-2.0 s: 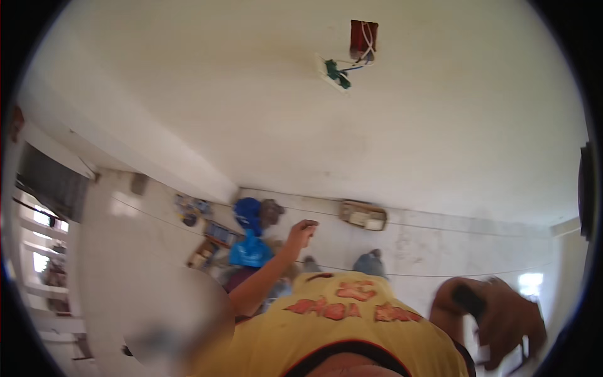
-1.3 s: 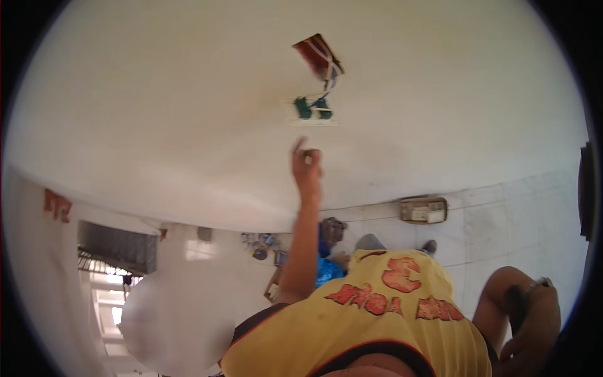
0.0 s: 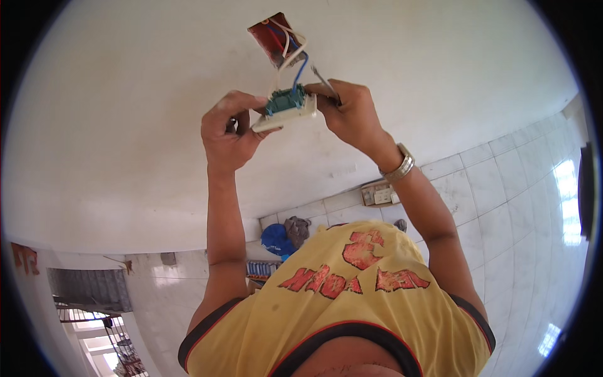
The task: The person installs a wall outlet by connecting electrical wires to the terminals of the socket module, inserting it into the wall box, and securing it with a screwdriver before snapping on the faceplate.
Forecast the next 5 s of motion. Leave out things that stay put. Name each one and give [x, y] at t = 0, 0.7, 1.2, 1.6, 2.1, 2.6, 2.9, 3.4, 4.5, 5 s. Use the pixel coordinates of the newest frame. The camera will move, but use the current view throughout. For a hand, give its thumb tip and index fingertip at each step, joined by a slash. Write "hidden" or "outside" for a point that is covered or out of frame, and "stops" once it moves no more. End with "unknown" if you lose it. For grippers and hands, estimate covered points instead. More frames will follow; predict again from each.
white switch module with green terminals: [285, 109] [300, 111] [301, 109] [290, 108] [292, 89] [270, 68] [272, 65] [264, 51] [252, 57] [271, 52]
black and yellow screwdriver: [333, 94] [339, 93] [338, 93] [327, 91] [329, 75] [333, 71] [325, 51] [324, 34] [327, 74] [324, 64]
white and blue wires: [292, 57] [298, 62] [298, 65] [286, 65] [297, 59] [285, 45] [290, 40] [291, 33] [301, 31] hidden
left hand: [277, 121]/[262, 100] [273, 112]/[294, 45] [277, 86]/[305, 51] [265, 86]/[285, 52] [274, 112]/[277, 65] [274, 80]/[261, 73] [271, 77]/[260, 70] [261, 54]/[249, 61] [250, 59]/[243, 65] [267, 56]/[255, 64]
right hand: [314, 100]/[307, 92] [324, 97]/[315, 90] [324, 96]/[315, 89] [315, 93]/[306, 87] [312, 85]/[303, 76] [312, 76]/[308, 67] [312, 54]/[311, 46] [301, 46]/[310, 45] [312, 76]/[304, 56] [312, 65]/[307, 65]

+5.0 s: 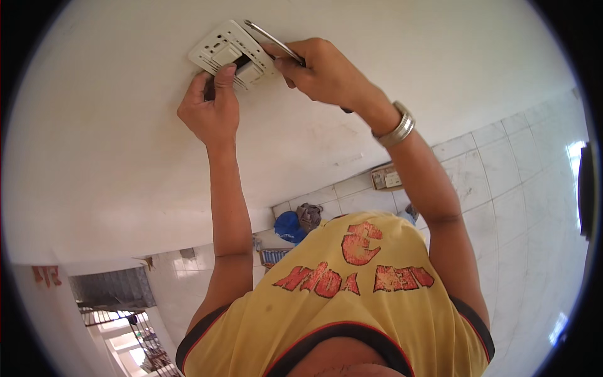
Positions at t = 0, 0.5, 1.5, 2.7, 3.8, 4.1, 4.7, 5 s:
white switch module with green terminals: [233, 57] [235, 54] [240, 48] [239, 62] [234, 42] [226, 39] [206, 47] [208, 46]
black and yellow screwdriver: [298, 59] [290, 48] [295, 37] [292, 105] [290, 95] [288, 96] [322, 90] [317, 97]
small metal screw: hidden hidden hidden hidden [245, 81] [251, 75] [265, 58] [268, 59]
left hand: [232, 61]/[224, 71] [235, 60]/[218, 81] [244, 83]/[203, 22] [240, 74]/[202, 15] [246, 80]/[242, 77] [224, 72]/[233, 65] [252, 53]/[254, 44] [245, 55]/[249, 46]
right hand: [283, 63]/[279, 63] [270, 60]/[284, 51] [273, 49]/[284, 42] [266, 53]/[265, 59] [251, 66]/[259, 71] [261, 53]/[260, 74] [321, 94]/[310, 66] [317, 101]/[290, 70]

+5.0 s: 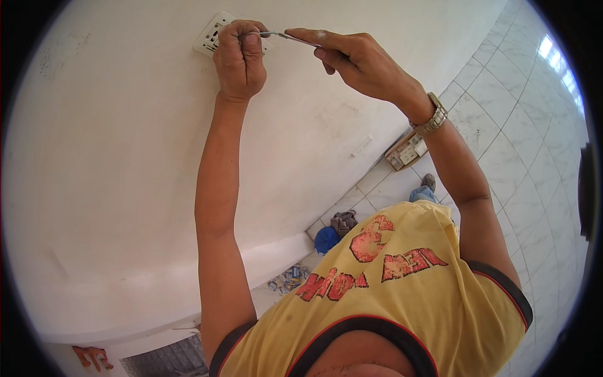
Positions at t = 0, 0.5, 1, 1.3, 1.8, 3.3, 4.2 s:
black and yellow screwdriver: [318, 47] [317, 45] [362, 195] [370, 119] [359, 86] [372, 58] [385, 85]
small metal screw: [270, 33] [270, 33] [270, 29] [272, 30] [277, 30] [293, 41] [312, 37]
left hand: [252, 33]/[252, 29] [256, 33]/[255, 28] [264, 28]/[254, 27] [267, 25]/[266, 18] [283, 31]/[287, 13] [297, 47]/[301, 38] [260, 50]/[272, 39]
right hand: [320, 52]/[291, 33] [320, 48]/[291, 31] [368, 220]/[354, 204] [381, 159]/[380, 129] [381, 116]/[367, 94] [406, 77]/[391, 51] [416, 96]/[398, 88]

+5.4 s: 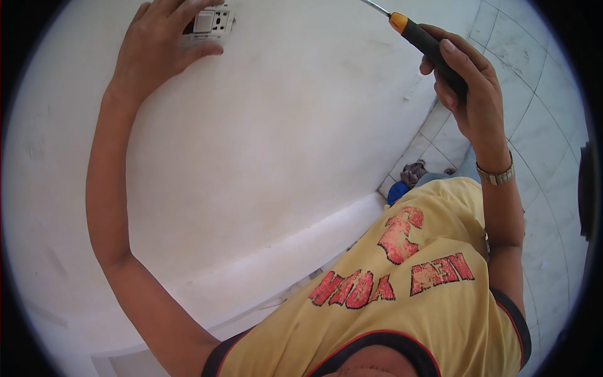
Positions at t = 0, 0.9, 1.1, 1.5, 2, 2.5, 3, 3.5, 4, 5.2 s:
white switch module with green terminals: [205, 23] [214, 19] [205, 24] [200, 21] [211, 28] [216, 30] [218, 31] [221, 29] [222, 26] [236, 33]
black and yellow screwdriver: [407, 28] [354, 41] [340, 44] [337, 48] [317, 48] [293, 47] [292, 53] [283, 54] [279, 49] [282, 56]
small metal screw: hidden [253, 3] [245, 5] [245, 15] [230, 40] [221, 53] [229, 60] hidden hidden hidden
left hand: [215, 41]/[217, 10] [224, 46]/[222, 6] [212, 42]/[222, 3] [203, 43]/[215, 0] [220, 52]/[218, 12] [223, 53]/[225, 15] [229, 54]/[250, 17] [236, 52]/[256, 20] [239, 53]/[249, 22] [244, 53]/[252, 18]
right hand: [448, 43]/[422, 29] [396, 67]/[378, 45] [387, 76]/[373, 50] [381, 80]/[370, 50] [367, 71]/[359, 41] [344, 70]/[339, 44] [342, 64]/[335, 45] [331, 63]/[330, 42] [324, 62]/[327, 42] [333, 82]/[330, 57]

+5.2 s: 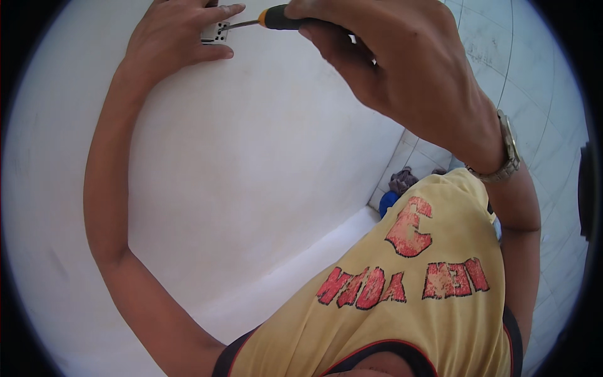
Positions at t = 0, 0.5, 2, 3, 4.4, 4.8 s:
white switch module with green terminals: [213, 30] [221, 31] [224, 34] [223, 29] [220, 20] [220, 17]
black and yellow screwdriver: [272, 18] [266, 18] [255, 25] [276, 7] outside outside
left hand: [221, 50]/[229, 16] [230, 49]/[227, 16] [232, 54]/[229, 28] [230, 52]/[230, 25] [218, 40]/[232, 3] [215, 37]/[230, 0]
right hand: [328, 41]/[322, 17] [325, 19]/outside [312, 9]/outside outside [321, 0]/outside outside

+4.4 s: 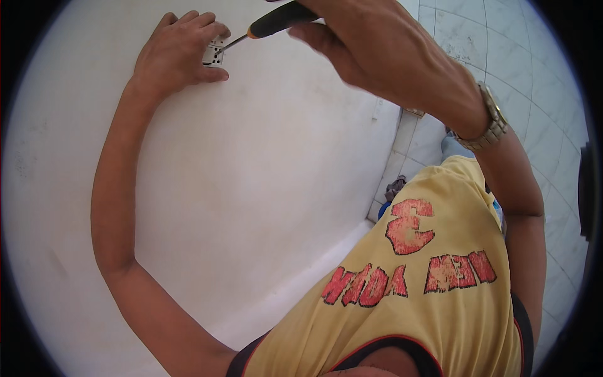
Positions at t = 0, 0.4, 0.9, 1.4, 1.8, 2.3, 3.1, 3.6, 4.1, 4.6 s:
black and yellow screwdriver: [260, 28] [263, 27] [266, 32] [267, 23] [258, 21] [260, 24] [254, 18] [250, 24] [247, 23] [233, 26]
right hand: [304, 31]/[299, 12] [299, 29]/[295, 12] [305, 35]/[305, 22] [288, 21]/[291, 5] [284, 3]/outside [285, 14]/[280, 1] [290, 5]/outside [293, 23]/[286, 13] [292, 31]/[279, 9] [274, 37]/[263, 15]

